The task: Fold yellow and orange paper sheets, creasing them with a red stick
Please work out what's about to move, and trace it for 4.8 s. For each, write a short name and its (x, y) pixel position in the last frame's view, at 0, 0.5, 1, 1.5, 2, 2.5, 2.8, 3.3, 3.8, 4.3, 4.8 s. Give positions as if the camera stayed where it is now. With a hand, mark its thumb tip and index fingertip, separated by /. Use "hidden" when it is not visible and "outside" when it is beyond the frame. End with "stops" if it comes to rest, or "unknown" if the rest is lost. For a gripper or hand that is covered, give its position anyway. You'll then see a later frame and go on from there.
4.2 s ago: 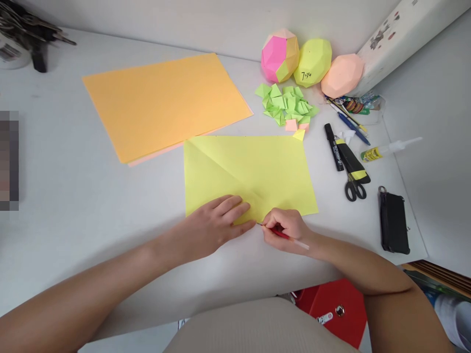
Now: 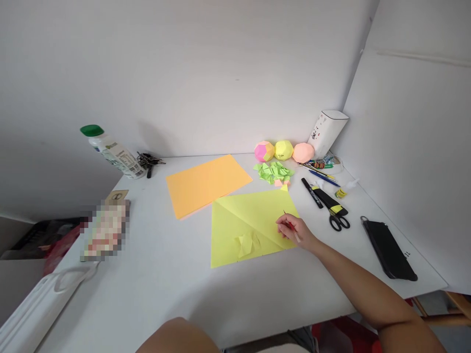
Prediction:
thin red stick: (291, 227) (292, 227) (293, 229) (265, 241) (247, 231) (245, 234) (245, 232) (246, 236) (316, 215) (300, 207) (295, 206)
small yellow paper piece: (247, 243) (247, 243) (247, 243) (247, 243) (243, 247) (243, 247) (241, 246) (240, 245) (300, 220) (332, 234) (332, 234)
right hand: (278, 226)/(279, 226) (277, 226)/(279, 225) (279, 225)/(279, 226) (255, 244)/(249, 234) (240, 246)/(239, 230) (245, 241)/(238, 235) (244, 242)/(237, 233) (241, 255)/(238, 238) (299, 213)/(304, 214) (287, 215)/(291, 209) (284, 217)/(286, 207)

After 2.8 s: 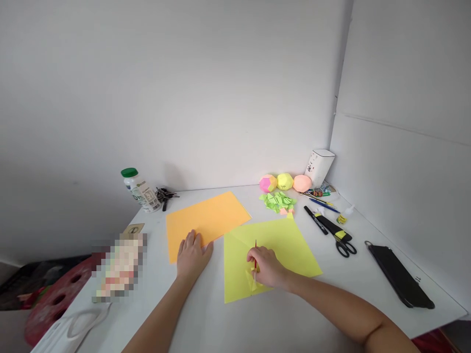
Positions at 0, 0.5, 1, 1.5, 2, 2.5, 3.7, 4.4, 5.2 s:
thin red stick: (255, 262) (257, 266) (320, 240) (305, 233) (300, 232) (300, 237) (339, 212) (359, 235) (297, 247)
large yellow paper sheet: (268, 255) (268, 255) (268, 255) (268, 255) (264, 255) (266, 260) (299, 209) (321, 227) (316, 220)
small yellow paper piece: (253, 277) (252, 276) (308, 246) (339, 260) stops
right hand: (256, 273)/(248, 264) (254, 288)/(250, 268) (305, 239)/(309, 239) (294, 242)/(297, 236) (291, 245)/(291, 234) (294, 245)/(295, 239) (327, 211)/(332, 212) (349, 236)/(352, 230) (292, 240)/(290, 246)

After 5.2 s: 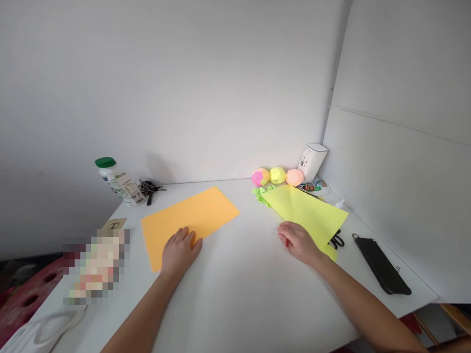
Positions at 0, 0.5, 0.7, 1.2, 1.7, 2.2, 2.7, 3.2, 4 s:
thin red stick: (288, 241) (219, 226) (220, 228) (225, 236) (232, 245) (297, 283) (268, 222) (268, 217) (268, 217)
orange paper sheet: (188, 223) (188, 223) (187, 217) (187, 217) (195, 237) (259, 274) (266, 284) (273, 295) (264, 273)
left hand: (199, 239)/(195, 236) (195, 240)/(194, 236) (196, 238)/(195, 234) (194, 235)/(193, 229) (207, 252)/(212, 259) (228, 310)/(231, 315) unknown
right hand: (284, 234)/(281, 240) (214, 234)/(212, 227) unknown

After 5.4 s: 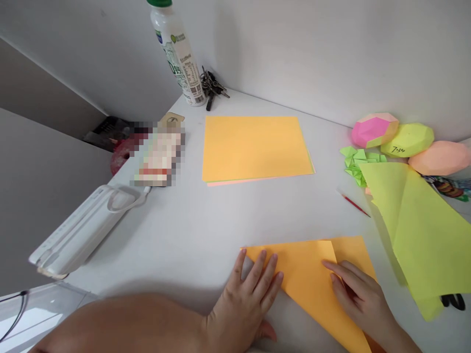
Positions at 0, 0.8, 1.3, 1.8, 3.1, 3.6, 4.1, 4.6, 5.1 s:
right hand: (336, 277)/(322, 265) (335, 275)/(321, 262) (336, 274)/(322, 252) (336, 276)/(326, 247) (336, 272)/(328, 242) (337, 271)/(328, 242) (336, 272)/(327, 242) (337, 277)/(327, 244) (332, 272)/(323, 248)

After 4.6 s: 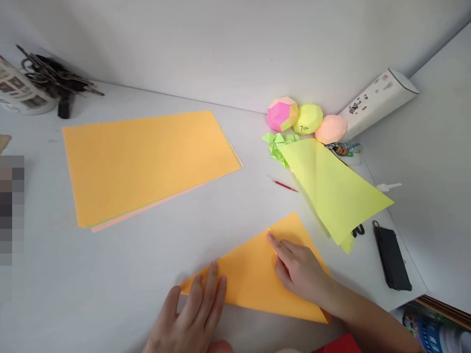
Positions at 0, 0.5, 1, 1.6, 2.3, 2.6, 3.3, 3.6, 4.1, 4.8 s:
orange paper sheet: (263, 272) (266, 270) (264, 269) (271, 274) (269, 272) (272, 269) (271, 271) (271, 271) (273, 273) (278, 270)
left hand: (238, 338)/(224, 280) (224, 299)/(223, 276) (240, 324)/(226, 275) outside/(224, 290) (236, 264)/(239, 250) (246, 286)/(248, 251) outside/(258, 316) outside/(216, 300) (254, 260)/(269, 243) (255, 265)/(265, 245)
right hand: (282, 256)/(267, 231) (279, 253)/(267, 234) (275, 254)/(269, 246) (273, 252)/(269, 243) (273, 252)/(269, 244) (274, 253)/(269, 242) (273, 255)/(269, 244) (274, 254)/(271, 247) (274, 252)/(266, 238) (261, 313)/(264, 278)

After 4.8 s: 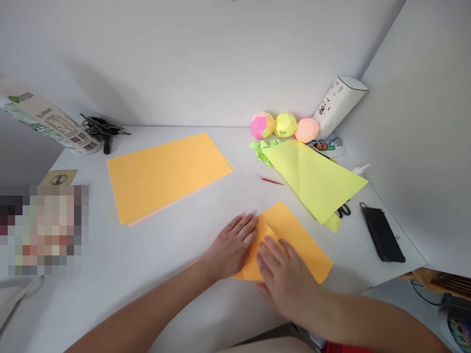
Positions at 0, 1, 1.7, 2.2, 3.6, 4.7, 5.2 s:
thin red stick: (271, 180) (271, 180) (271, 180) hidden (246, 240) (236, 249) (257, 255)
orange paper sheet: (269, 247) (270, 250) (269, 252) (246, 259) (239, 258) (240, 258) (237, 254)
left hand: (250, 246)/(258, 230) (252, 245)/(257, 231) (246, 247)/(253, 230) (241, 250)/(240, 236) (187, 272)/(168, 250) (210, 262)/(213, 237) (243, 278)/(232, 242)
right hand: (254, 278)/(256, 253) (302, 312)/(303, 295) (301, 216)/(303, 226) (259, 185)/(261, 178) (240, 247)/(232, 241) (226, 279)/(224, 248) (254, 310)/(243, 254)

